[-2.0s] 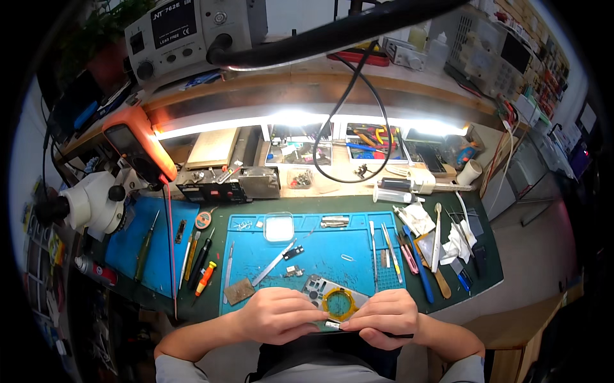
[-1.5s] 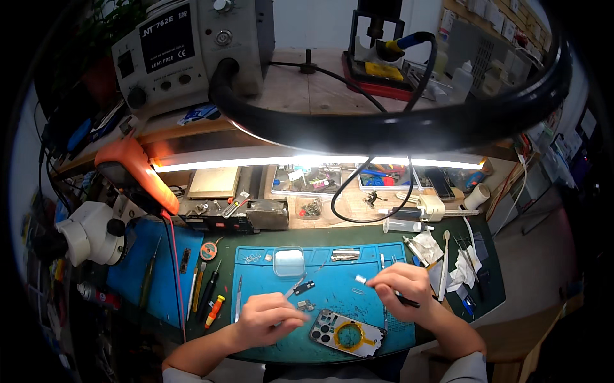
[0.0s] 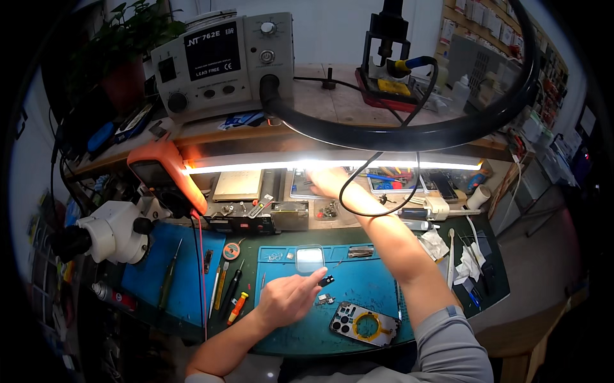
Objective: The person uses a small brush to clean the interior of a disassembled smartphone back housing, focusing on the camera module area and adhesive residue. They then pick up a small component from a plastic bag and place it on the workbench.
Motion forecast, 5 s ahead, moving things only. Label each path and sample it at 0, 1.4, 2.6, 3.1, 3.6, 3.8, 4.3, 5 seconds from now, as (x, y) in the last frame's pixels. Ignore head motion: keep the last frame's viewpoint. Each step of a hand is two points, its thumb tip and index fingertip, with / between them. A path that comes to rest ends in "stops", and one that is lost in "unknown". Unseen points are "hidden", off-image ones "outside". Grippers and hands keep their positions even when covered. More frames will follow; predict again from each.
black-handled craft knife: hidden hidden hidden hidden (372, 237) (378, 284) (381, 291) (381, 299)
small translucent blade case: hidden (319, 261) (319, 265) (320, 265) (322, 266) (334, 282) (336, 288) (336, 294)
left hand: (316, 289)/(323, 268) (307, 268)/(313, 260) (306, 271)/(312, 263) (306, 271)/(313, 262) (311, 278)/(314, 265) (319, 290)/(324, 277) (323, 297)/(330, 281) (317, 296)/(326, 284)
right hand: (309, 186)/(310, 177) (346, 208)/(342, 203) (318, 187)/(319, 181) (327, 186)/(334, 178) (360, 240)/(356, 230) (352, 291)/(346, 269) (352, 293)/(351, 281) (349, 300)/(350, 288)

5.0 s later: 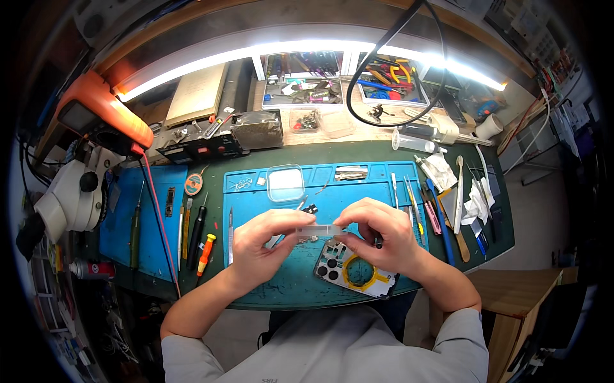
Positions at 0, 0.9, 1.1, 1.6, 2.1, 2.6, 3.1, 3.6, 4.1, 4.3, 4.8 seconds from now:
black-handled craft knife: (378, 239) (370, 234) (364, 235) (362, 232) (362, 230) (380, 208) (377, 216) (378, 222) (379, 226) (389, 213) (376, 211)
small translucent blade case: (320, 231) (316, 231) (316, 230) (320, 230) (324, 232) (333, 213) (333, 223) (336, 238) (356, 231) (362, 226) hidden
small dark metal blade: hidden hidden hidden hidden hidden hidden hidden (329, 228) (336, 223) (341, 215) (350, 213)
left hand: (297, 234)/(307, 219) (303, 224)/(318, 215) (304, 221)/(320, 209) (307, 225)/(323, 207) (309, 226)/(325, 214) (311, 227)/(322, 209) (310, 225)/(325, 214) (320, 235)/(323, 225) (325, 225)/(327, 220) (333, 215)/(332, 213) (344, 217)/(346, 211)
right hand: (338, 239)/(338, 224) (332, 241)/(328, 232) (328, 240)/(325, 233) (327, 234)/(327, 230) (336, 227)/(321, 207) (347, 204)/(341, 192) (343, 227)/(342, 212) (334, 241)/(334, 226) (356, 232)/(361, 221) (360, 216)/(366, 203) (361, 217)/(363, 212)

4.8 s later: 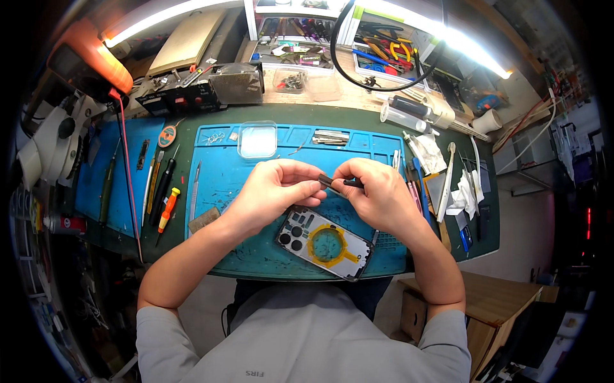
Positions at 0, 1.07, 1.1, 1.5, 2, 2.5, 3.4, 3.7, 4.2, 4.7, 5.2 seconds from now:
black-handled craft knife: (355, 183) (361, 183) (361, 183) (366, 182) (370, 186) (377, 204) (375, 199) (368, 188) (361, 196) (365, 200) (387, 183)
left hand: (318, 184)/(323, 179) (311, 174)/(316, 182) (312, 175)/(317, 182) (315, 186)/(326, 185) (317, 189)/(321, 178) (319, 193)/(327, 188) (318, 190)/(322, 192) (316, 184)/(318, 178) (312, 178)/(315, 175) (312, 182)/(320, 177) (326, 191)/(333, 185)

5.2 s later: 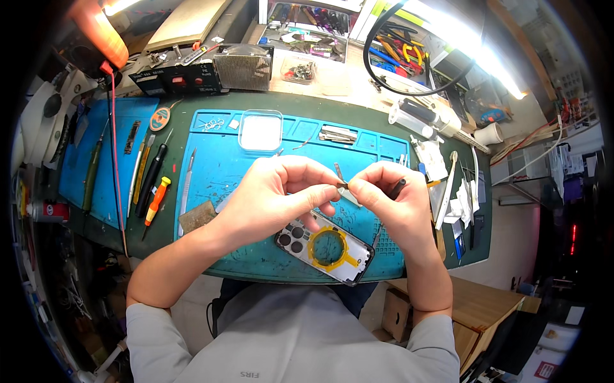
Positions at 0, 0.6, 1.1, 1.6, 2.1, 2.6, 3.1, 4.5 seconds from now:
black-handled craft knife: (396, 189) (390, 188) (383, 202) hidden hidden hidden hidden hidden
small dark metal blade: (342, 186) (341, 192) (331, 190) (311, 246) (293, 295) (241, 310) hidden (156, 263)
phone back housing with yellow ring: (325, 246) (325, 246) (325, 246) (325, 246) (325, 246) (356, 190) (313, 261) hidden
left hand: (333, 193)/(340, 186) (331, 195)/(335, 196) (317, 189)/(316, 197) (325, 212)/(333, 207) (284, 301)/(290, 296) (239, 316)/(241, 311) (199, 322)/(201, 318) (155, 268)/(158, 268)
right hand: (351, 186)/(349, 188) (347, 190)/(345, 194) (345, 198)/(348, 196) (372, 212)/(385, 183) (426, 223)/(424, 195) (362, 214)/(383, 182) (216, 316)/(204, 305) (219, 279)/(224, 275)

